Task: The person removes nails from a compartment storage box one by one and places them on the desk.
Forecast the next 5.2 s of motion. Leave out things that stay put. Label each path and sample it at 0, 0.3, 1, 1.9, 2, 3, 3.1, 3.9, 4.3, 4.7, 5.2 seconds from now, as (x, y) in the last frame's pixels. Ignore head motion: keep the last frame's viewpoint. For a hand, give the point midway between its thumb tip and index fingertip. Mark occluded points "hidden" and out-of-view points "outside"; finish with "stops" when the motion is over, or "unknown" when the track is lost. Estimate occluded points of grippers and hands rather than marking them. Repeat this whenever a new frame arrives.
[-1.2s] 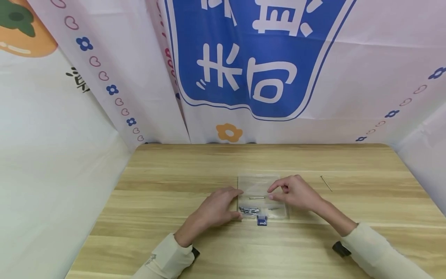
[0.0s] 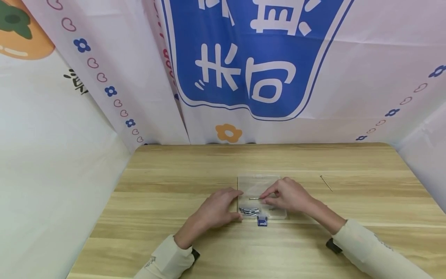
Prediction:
silver metal nail: (256, 198) (255, 199) (256, 201) (257, 204) (258, 201) (305, 189) (308, 190) (317, 199) (315, 201) stops
right hand: (256, 201) (253, 200) (251, 202) (251, 203) (253, 200) (299, 190) (301, 192) (311, 200) (309, 202) stops

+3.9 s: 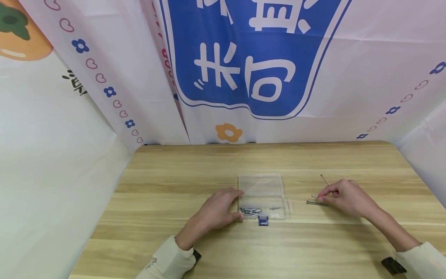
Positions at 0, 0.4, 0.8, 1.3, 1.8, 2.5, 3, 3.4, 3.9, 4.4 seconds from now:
right hand: (312, 199) (310, 201) (309, 201) (308, 201) (298, 196) (260, 203) (245, 209) (243, 211) stops

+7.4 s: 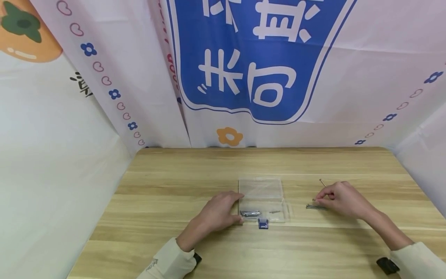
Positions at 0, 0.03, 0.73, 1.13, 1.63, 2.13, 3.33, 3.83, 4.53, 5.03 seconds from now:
right hand: (309, 201) (309, 201) (306, 204) (305, 201) (292, 197) (276, 199) (246, 214) stops

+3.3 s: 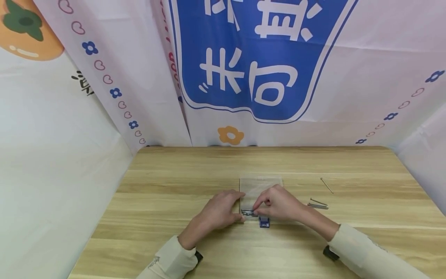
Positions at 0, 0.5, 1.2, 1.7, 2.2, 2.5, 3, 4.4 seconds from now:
silver metal nail: hidden hidden hidden hidden hidden hidden (252, 212) (280, 196)
right hand: (247, 213) (246, 213) (245, 215) (245, 215) (244, 214) (245, 214) (245, 213) (275, 199)

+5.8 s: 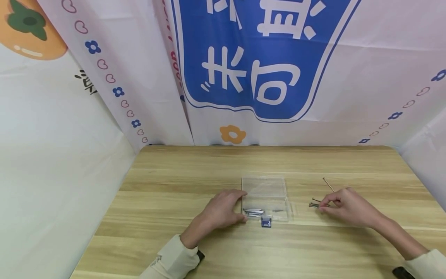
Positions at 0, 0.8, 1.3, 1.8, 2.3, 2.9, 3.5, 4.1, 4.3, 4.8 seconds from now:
silver metal nail: (320, 206) (316, 213) stops
right hand: (313, 209) (310, 210) (298, 205) (273, 204) (259, 208) (250, 212) stops

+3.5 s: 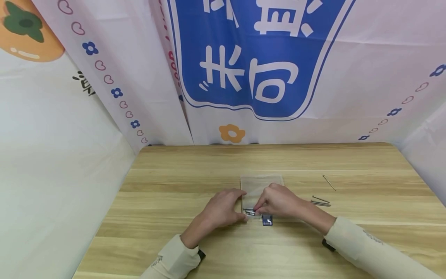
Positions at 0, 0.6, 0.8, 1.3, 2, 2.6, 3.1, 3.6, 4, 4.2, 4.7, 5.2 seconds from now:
silver metal nail: hidden hidden hidden (254, 211) (273, 195) (302, 199) (312, 201) (318, 201) (319, 202) (319, 202) (318, 203) hidden
right hand: (248, 213) (248, 213) (248, 212) (248, 212) (265, 197) (294, 200) (304, 203) (310, 204) (312, 206) (312, 207) (309, 207) (301, 204)

